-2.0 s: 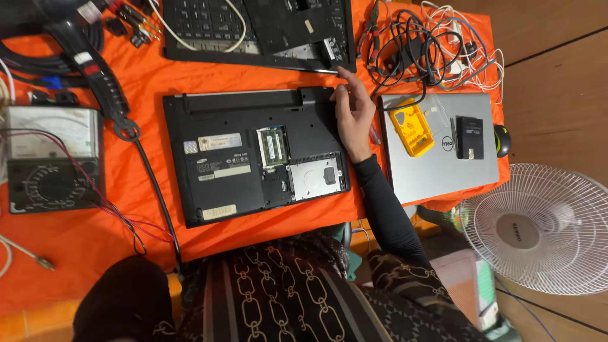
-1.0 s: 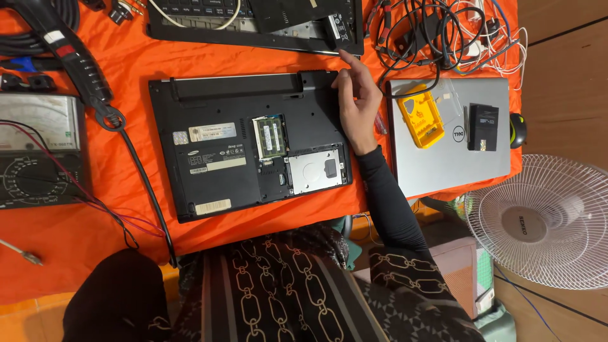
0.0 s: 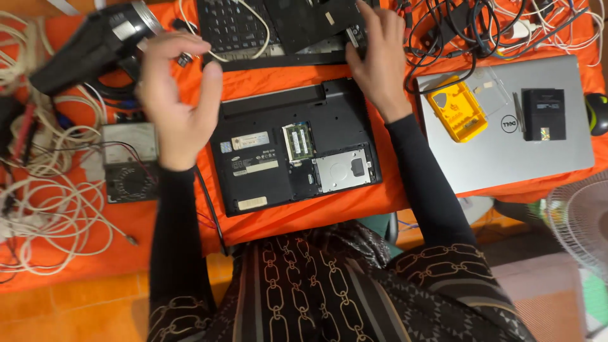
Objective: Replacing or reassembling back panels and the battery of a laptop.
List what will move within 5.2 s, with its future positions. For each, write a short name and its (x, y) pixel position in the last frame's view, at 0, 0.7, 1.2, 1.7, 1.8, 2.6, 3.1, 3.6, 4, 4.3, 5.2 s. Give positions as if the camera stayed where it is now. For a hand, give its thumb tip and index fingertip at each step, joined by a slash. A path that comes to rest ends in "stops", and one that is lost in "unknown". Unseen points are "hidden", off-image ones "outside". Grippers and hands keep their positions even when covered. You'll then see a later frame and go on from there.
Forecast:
black L-shaped laptop back panel: (312, 21) (320, 4) (348, 5) (302, 49) (293, 55) (299, 60) (298, 64) (295, 69) (293, 73) (296, 89) (296, 101)
left hand: (214, 60)/(201, 47) (245, 82)/(240, 83) (243, 79)/(232, 64) (247, 90)/(240, 62) (245, 91)/(238, 58) (255, 104)/(250, 87) (269, 110)/(219, 49) (261, 102)/(208, 49) (252, 98)/(225, 58) (254, 99)/(230, 60) (267, 106)/(257, 73)
right hand: (357, 41)/(365, 3) (346, 28)/(332, 3) (361, 53)/(359, 37) (327, 96)/(323, 73) (323, 101)/(318, 78) (340, 85)/(334, 76) (341, 86)/(336, 74) (331, 96)/(328, 85) (320, 110)/(318, 84) (336, 92)/(316, 88) (321, 112)/(308, 111)

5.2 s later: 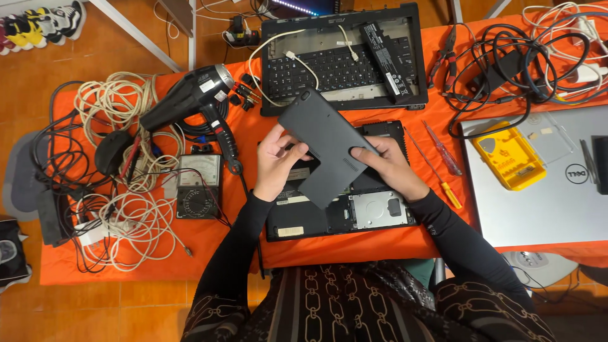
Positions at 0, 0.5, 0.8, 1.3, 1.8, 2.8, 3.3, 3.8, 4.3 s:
black L-shaped laptop back panel: (328, 143) (323, 147) (322, 149) (323, 149) (324, 145) (334, 121) (333, 122) (353, 136) (353, 136)
left hand: (306, 146)/(300, 119) (320, 168)/(314, 144) (321, 171)/(315, 149) (321, 173)/(319, 157) (315, 161)/(318, 161) (332, 179)/(318, 133) (329, 179)/(317, 136) (333, 185)/(331, 143) (333, 186)/(330, 139)
right hand: (356, 151)/(345, 150) (352, 150)/(339, 150) (351, 152)/(339, 152) (351, 154)/(339, 155) (353, 150)/(340, 150) (353, 149)/(341, 149) (352, 149)/(339, 143) (368, 135)/(354, 133) (368, 135)/(355, 135)

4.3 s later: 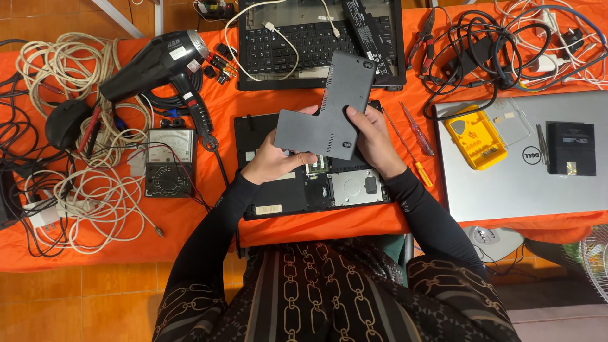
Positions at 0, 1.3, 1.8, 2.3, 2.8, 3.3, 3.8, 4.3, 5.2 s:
left hand: (317, 161)/(314, 113) (317, 162)/(315, 112) (317, 162)/(314, 112) (317, 161)/(314, 112) (317, 161)/(314, 111) (316, 153)/(308, 105) stops

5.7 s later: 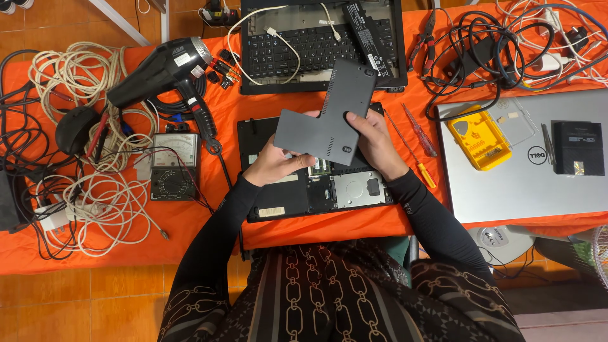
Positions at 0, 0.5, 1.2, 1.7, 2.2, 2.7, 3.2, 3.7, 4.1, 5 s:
left hand: (315, 162)/(315, 118) (318, 179)/(314, 130) (319, 180)/(312, 133) (320, 178)/(314, 131) (320, 179)/(315, 132) (319, 178)/(315, 131) (319, 179)/(312, 132) (320, 179)/(312, 131) (319, 179)/(312, 132) (319, 173)/(311, 132)

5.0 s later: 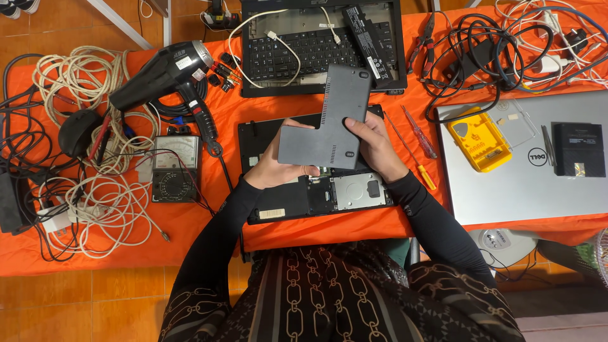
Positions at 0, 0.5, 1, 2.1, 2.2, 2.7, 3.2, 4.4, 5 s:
black L-shaped laptop back panel: (339, 122) (339, 122) (339, 122) (339, 122) (339, 122) (338, 122) (338, 121) (342, 126) (324, 115)
left hand: (320, 174)/(311, 133) (319, 175)/(310, 134) (319, 175)/(310, 134) (319, 175)/(311, 133) (319, 175)/(311, 133) (319, 175)/(311, 133) (318, 173)/(312, 131) (317, 173)/(317, 129) (284, 112)/(294, 105)
right hand: (350, 121)/(337, 117) (350, 121)/(337, 118) (350, 121)/(336, 117) (350, 121)/(337, 117) (350, 121)/(337, 118) (350, 121)/(336, 118) (350, 120)/(337, 118) (355, 116)/(341, 118) (364, 112)/(356, 108)

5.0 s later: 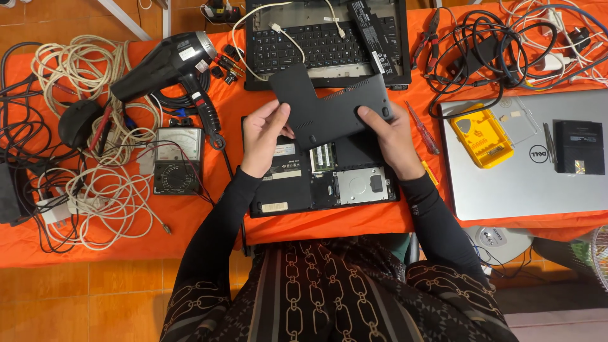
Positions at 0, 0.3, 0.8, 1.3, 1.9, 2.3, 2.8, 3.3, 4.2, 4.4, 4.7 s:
black L-shaped laptop back panel: (326, 112) (331, 120) (356, 124) (368, 149) (357, 155) (350, 161) (348, 165) (344, 167) (345, 163) stops
left hand: (286, 108)/(296, 102) (290, 107)/(294, 92) (299, 112)/(300, 87) (320, 193)/(289, 134) (324, 194)/(293, 141) (324, 197)/(292, 141) (323, 203)/(292, 141) (322, 205)/(294, 141) (324, 199)/(291, 140) stops
right hand: (366, 110)/(358, 105) (369, 125)/(362, 118) (388, 131)/(389, 115) (398, 155)/(401, 146) (391, 160)/(391, 150) (382, 165)/(384, 154) (377, 168)/(387, 140) (371, 169)/(390, 135) stops

